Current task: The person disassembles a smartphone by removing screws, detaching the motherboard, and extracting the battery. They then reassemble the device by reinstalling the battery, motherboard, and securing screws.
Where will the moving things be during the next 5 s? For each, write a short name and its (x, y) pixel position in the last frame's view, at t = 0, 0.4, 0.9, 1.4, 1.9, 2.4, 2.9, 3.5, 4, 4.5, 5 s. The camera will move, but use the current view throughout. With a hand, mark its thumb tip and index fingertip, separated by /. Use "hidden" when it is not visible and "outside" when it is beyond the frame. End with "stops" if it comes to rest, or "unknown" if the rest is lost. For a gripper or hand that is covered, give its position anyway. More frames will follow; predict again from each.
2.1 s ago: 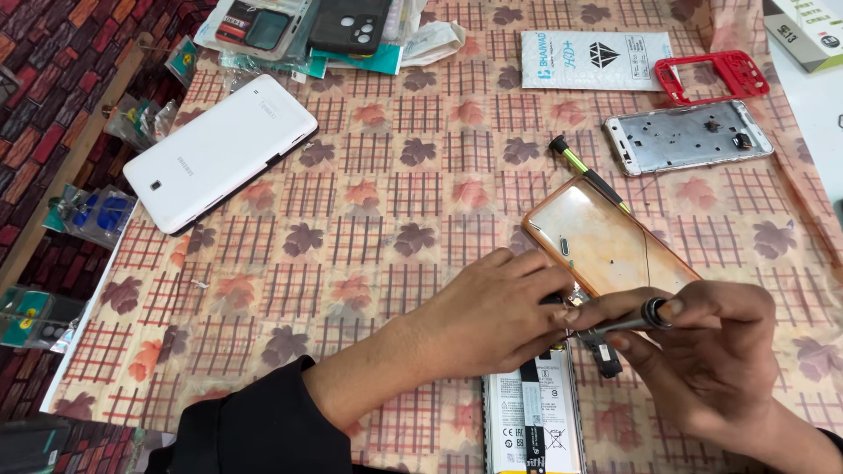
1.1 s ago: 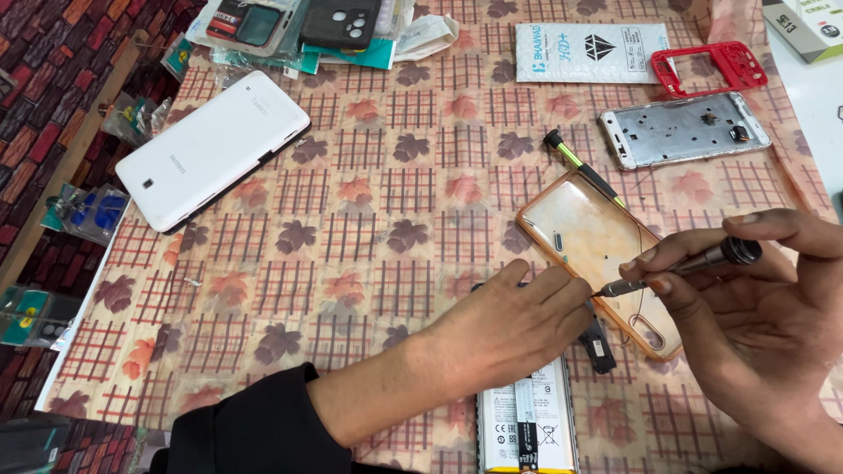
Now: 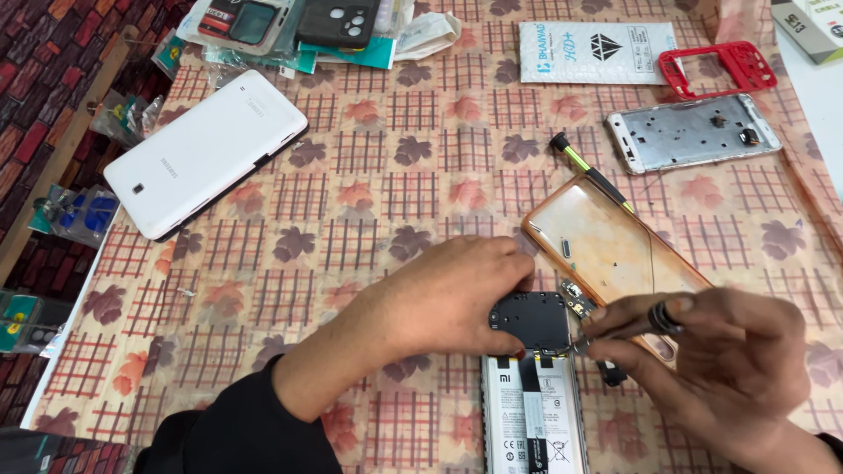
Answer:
silver precision screwdriver: (630, 328) (602, 343) (583, 289) (563, 292) (576, 319) (579, 302) (574, 312) (574, 323) (582, 313) (577, 314) (573, 311)
left hand: (512, 355)/(504, 292) (517, 360)/(511, 295) (503, 356)/(495, 315) (495, 352)/(486, 315) (484, 350)/(487, 318) (492, 355)/(490, 316) (485, 363)/(483, 321) (490, 364)/(488, 324) (486, 360)/(489, 322) (492, 365)/(487, 325) (483, 356)/(473, 323)
right hand: (616, 352)/(691, 300) (598, 364)/(664, 305) (576, 311)/(641, 262) (545, 320)/(598, 278) (580, 330)/(592, 274) (552, 325)/(620, 304) (552, 327)/(613, 315) (551, 334)/(597, 309) (558, 335)/(606, 292) (554, 328)/(612, 307) (543, 332)/(607, 302)

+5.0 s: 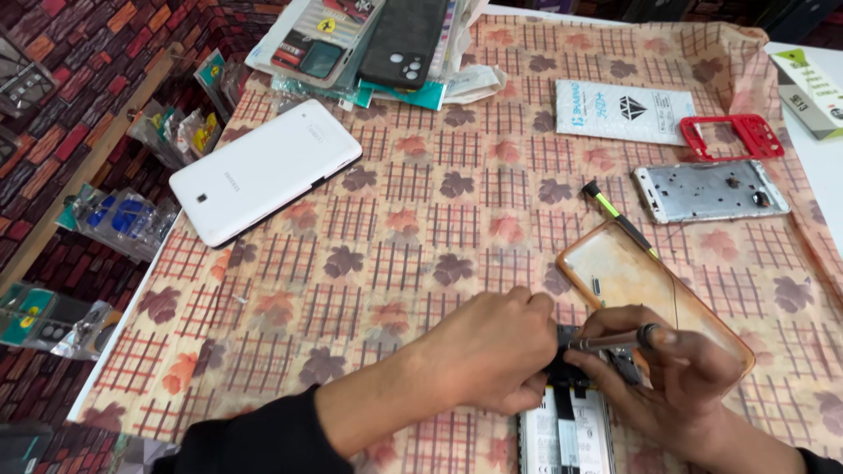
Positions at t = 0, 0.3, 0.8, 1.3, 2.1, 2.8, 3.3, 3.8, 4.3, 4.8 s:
silver precision screwdriver: (613, 341) (584, 330) (603, 321) (594, 338) (604, 331) (602, 347) (596, 358) (601, 359) (596, 349) (604, 360)
opened Mi smartphone with exposed battery: (564, 419) (558, 399) (562, 384) stops
left hand: (521, 380)/(511, 347) (521, 372)/(506, 345) (511, 377)/(507, 348) (509, 378)/(507, 352) (515, 371)/(511, 348) (518, 378)/(510, 345) (514, 379)/(510, 347) (520, 382)/(513, 349) (528, 374)/(524, 328) (532, 366)/(528, 325)
right hand: (578, 360)/(650, 334) (580, 358)/(615, 314) (592, 348)/(640, 303) (580, 357)/(641, 323) (588, 355)/(651, 317) (601, 361)/(651, 321) (583, 382)/(635, 341) (603, 390)/(645, 351) (586, 364)/(639, 325) (577, 386)/(634, 348)

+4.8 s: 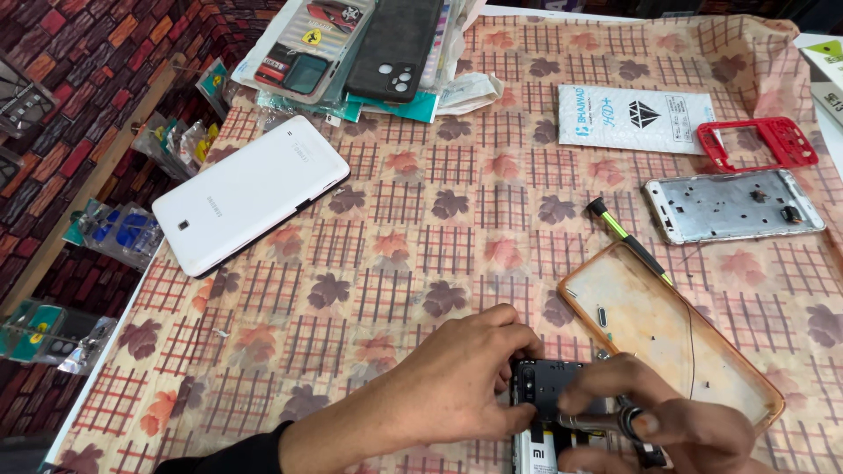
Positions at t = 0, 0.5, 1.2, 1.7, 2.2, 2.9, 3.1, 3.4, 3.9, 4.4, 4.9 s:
silver precision screwdriver: (601, 420) (600, 421) (596, 427) (612, 404) (598, 406) (628, 404) (681, 380) (692, 280) (649, 293) (692, 280) (620, 346)
left hand: (522, 419)/(521, 368) (527, 373)/(528, 364) (533, 384)/(529, 363) (526, 434)/(525, 369) (524, 434)/(518, 378) (525, 433)/(519, 379) (527, 433)/(520, 377) (528, 430)/(519, 379) (529, 430)/(520, 377) (528, 428)/(527, 366) (520, 435)/(490, 374)
right hand: (572, 446)/(634, 413) (598, 438)/(643, 404) (587, 451)/(640, 418) (609, 421)/(668, 383) (603, 426)/(641, 387) (628, 424)/(675, 373) (662, 387)/(696, 340) (692, 308)/(702, 261) (666, 328)/(647, 295) (671, 320)/(657, 288) (594, 364)/(588, 341)

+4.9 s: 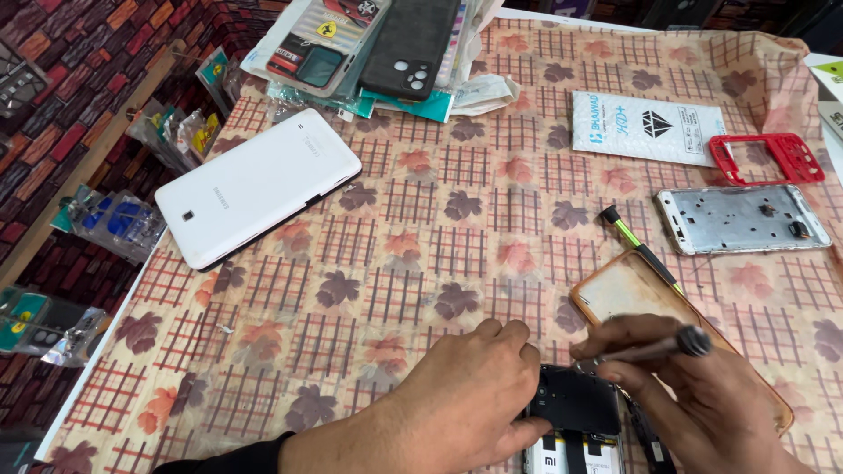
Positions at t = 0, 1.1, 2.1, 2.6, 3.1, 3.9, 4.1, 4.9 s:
silver precision screwdriver: (641, 352) (582, 339) (594, 374) (607, 373) (605, 357) (611, 349) (604, 349) (601, 357)
right hand: (613, 369)/(608, 346) (570, 365)/(631, 323) (589, 398)/(659, 370) (612, 381)/(678, 366) (593, 389)/(669, 349) (612, 367)/(682, 335) (607, 368)/(670, 334) (607, 377)/(672, 348)

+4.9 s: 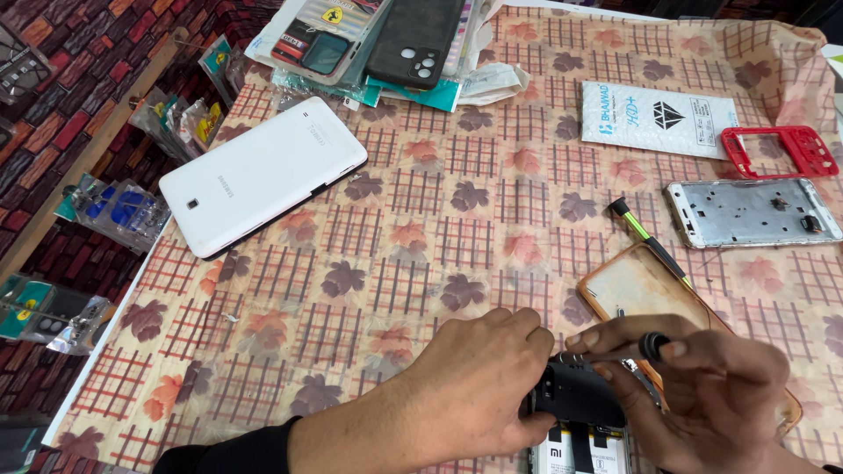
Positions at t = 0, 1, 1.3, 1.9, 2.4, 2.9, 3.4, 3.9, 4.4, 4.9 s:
silver precision screwdriver: (610, 352) (649, 347) (612, 322) (604, 337) (588, 336) (585, 327) (630, 341) (625, 362) (626, 409) (623, 398)
left hand: (545, 430)/(524, 360) (536, 424)/(513, 379) (540, 430)/(518, 370) (538, 423)/(516, 355) (532, 423)/(511, 364) (539, 428)/(517, 355) (534, 432)/(515, 352) (546, 440)/(516, 364) stops
right hand: (616, 372)/(684, 343) (643, 365)/(689, 342) (603, 388)/(587, 341) (594, 431)/(581, 356) (580, 429)/(560, 357) (588, 436)/(574, 360) (649, 356)/(616, 329) (632, 377)/(670, 332) (640, 412)/(644, 394) (616, 416)/(668, 381)

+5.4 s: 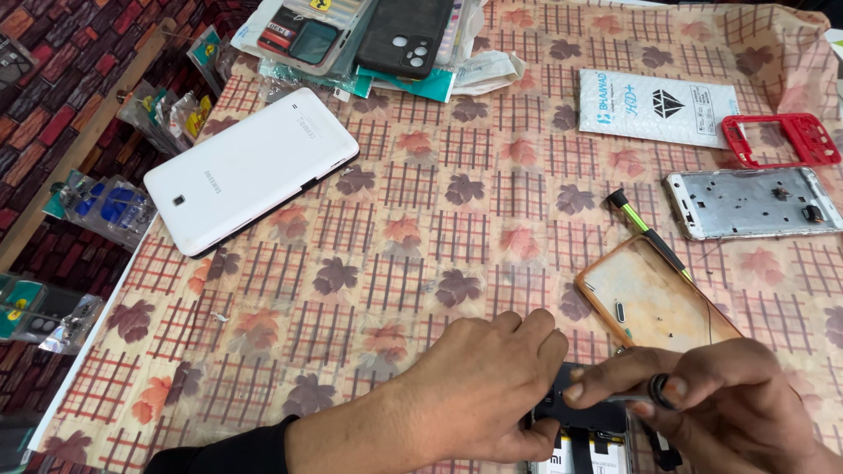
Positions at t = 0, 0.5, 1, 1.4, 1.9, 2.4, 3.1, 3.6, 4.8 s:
silver precision screwdriver: (626, 394) (621, 384) (605, 363) (624, 370) (634, 351) (619, 350) (607, 355) (616, 348) (618, 367)
left hand: (540, 435)/(519, 366) (540, 446)/(530, 365) (537, 444)/(529, 358) (534, 441)/(524, 363) (537, 447)/(516, 355) (538, 450)/(508, 358) (536, 448)/(514, 357) (543, 450)/(519, 357) (556, 452)/(530, 352)
right hand: (635, 409)/(672, 379) (615, 426)/(652, 378) (605, 405)/(630, 336) (607, 411)/(655, 345) (607, 378)/(689, 324) (601, 373)/(678, 329) (585, 379)/(665, 347) (602, 369)/(682, 327) (600, 383)/(668, 349)

